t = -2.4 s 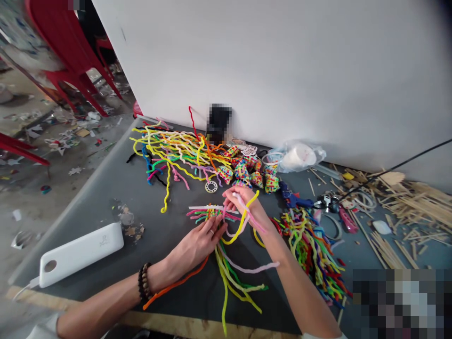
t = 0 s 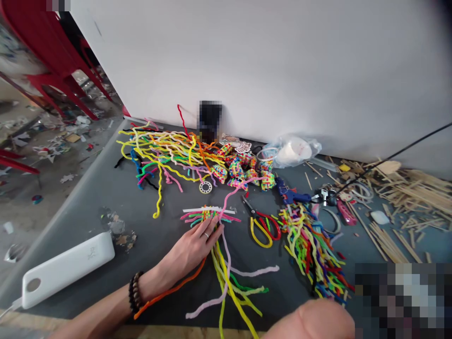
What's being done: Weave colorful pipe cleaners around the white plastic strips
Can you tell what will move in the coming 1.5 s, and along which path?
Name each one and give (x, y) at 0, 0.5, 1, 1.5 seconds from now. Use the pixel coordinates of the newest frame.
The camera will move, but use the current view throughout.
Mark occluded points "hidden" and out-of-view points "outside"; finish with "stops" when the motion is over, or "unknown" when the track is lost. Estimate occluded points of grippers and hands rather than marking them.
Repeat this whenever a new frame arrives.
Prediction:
pink pipe cleaner: (234, 191) (234, 191) (234, 191) (217, 185)

